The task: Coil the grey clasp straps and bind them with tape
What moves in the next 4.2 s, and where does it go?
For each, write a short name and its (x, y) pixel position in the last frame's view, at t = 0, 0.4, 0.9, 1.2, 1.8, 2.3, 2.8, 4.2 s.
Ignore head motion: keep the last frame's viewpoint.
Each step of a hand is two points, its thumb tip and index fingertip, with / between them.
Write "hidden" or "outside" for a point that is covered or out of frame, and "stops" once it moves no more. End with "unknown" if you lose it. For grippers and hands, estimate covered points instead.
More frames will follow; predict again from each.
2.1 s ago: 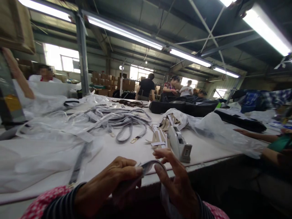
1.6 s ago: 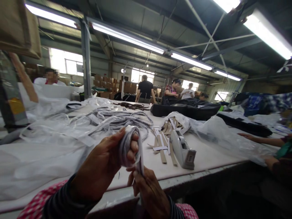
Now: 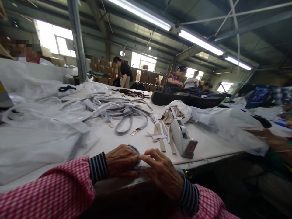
grey strap with metal clasps: (136, 159) (133, 162) (134, 161) (134, 160) (129, 155) (129, 156) (130, 156) (128, 152)
left hand: (139, 173)/(135, 166) (138, 173)/(135, 166) (138, 174)/(136, 166) (137, 171)/(136, 160) (131, 161)/(132, 152) (130, 145)/(131, 145) (131, 148)/(132, 150) (131, 164)/(134, 153)
right hand: (145, 169)/(140, 158) (138, 171)/(134, 159) (137, 170)/(135, 162) (137, 169)/(134, 160) (135, 163)/(136, 159) (135, 165)/(137, 161) (135, 165)/(136, 161) (132, 164)/(133, 158)

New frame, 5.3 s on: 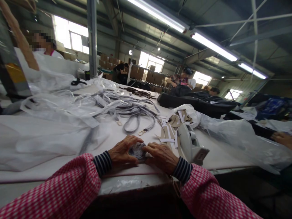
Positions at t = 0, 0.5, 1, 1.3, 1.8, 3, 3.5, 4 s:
grey strap with metal clasps: (138, 151) (140, 149) (141, 145) (141, 145) (139, 144) (143, 142) (143, 143) (143, 145)
left hand: (138, 162)/(143, 144) (138, 157)/(140, 152) (140, 155)/(141, 150) (140, 152)/(140, 151) (138, 152)/(138, 152) (143, 152)/(140, 152) stops
right hand: (146, 160)/(144, 152) (145, 158)/(144, 152) (143, 152)/(143, 150) (145, 152)/(144, 150) (158, 151)/(156, 146) (172, 142)/(169, 142) (145, 155)/(147, 155) (149, 153)/(151, 152)

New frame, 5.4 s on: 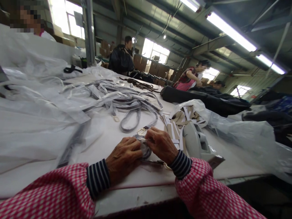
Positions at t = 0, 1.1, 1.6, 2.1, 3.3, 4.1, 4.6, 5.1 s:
grey strap with metal clasps: (143, 149) hidden (133, 140) (133, 139) (141, 153) (130, 140) stops
white and brown paper strip: (173, 142) (173, 142) (173, 142) (173, 142) (173, 142) (171, 134) (148, 147) (143, 143)
right hand: (149, 139)/(147, 141) (157, 143)/(154, 137) (136, 140)/(141, 125) (143, 140)/(150, 126) (192, 148)/(186, 145) (173, 137)/(171, 141) (147, 140)/(149, 141) (141, 135)/(144, 138)

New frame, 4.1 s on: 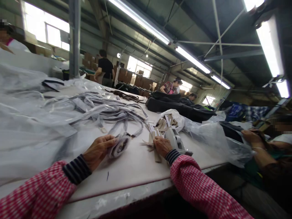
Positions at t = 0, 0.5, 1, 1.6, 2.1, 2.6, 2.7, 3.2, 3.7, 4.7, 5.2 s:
grey strap with metal clasps: (119, 147) (120, 146) (120, 145) (119, 145) (124, 149) (124, 153) (123, 153) (123, 153) (122, 151) (120, 152) (118, 151)
white and brown paper strip: (154, 139) (134, 146) (131, 145) (123, 146) (124, 155) (123, 158) (124, 155) hidden hidden hidden hidden
left hand: (121, 141)/(118, 143) (119, 138)/(120, 141) (120, 138)/(119, 142) (122, 140)/(117, 144) (124, 154)/(121, 153) (122, 158)/(123, 158) (122, 157)/(123, 154) (121, 157)/(122, 154) (117, 158)/(122, 155) (120, 161)/(122, 160) unknown
right hand: (156, 143)/(155, 146) (134, 144)/(135, 145) (128, 141)/(131, 144) (122, 151)/(124, 147) (125, 160)/(120, 163) (124, 162)/(121, 168) (124, 160)/(121, 165) (121, 160)/(124, 155) (121, 162)/(123, 158) (121, 160)/(120, 161) (124, 157)/(122, 161)

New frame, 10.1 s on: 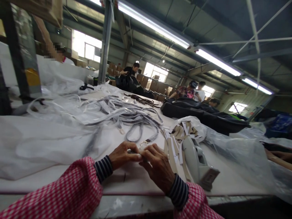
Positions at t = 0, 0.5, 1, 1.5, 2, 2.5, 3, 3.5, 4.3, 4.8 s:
grey strap with metal clasps: (138, 153) (142, 155) (143, 159) (145, 163) (144, 162) (144, 161) (147, 159) (147, 160) stops
white and brown paper strip: (141, 153) (144, 155) (146, 162) (148, 169) (147, 167) stops
left hand: (142, 157)/(139, 158) (143, 158)/(143, 153) (143, 164)/(143, 161) (142, 165)/(143, 172) (141, 165)/(142, 171) (143, 165)/(143, 171) (144, 167)/(147, 168) (143, 166)/(145, 169) (140, 164)/(142, 168) (140, 164)/(143, 169)
right hand: (141, 161)/(142, 160) (144, 161)/(143, 156) (151, 172)/(150, 159) (214, 165)/(213, 169) (214, 164)/(215, 168) (215, 165)/(216, 167) (218, 170)/(218, 175) (216, 174)/(216, 179) (205, 187)/(212, 203) (216, 173)/(213, 175)

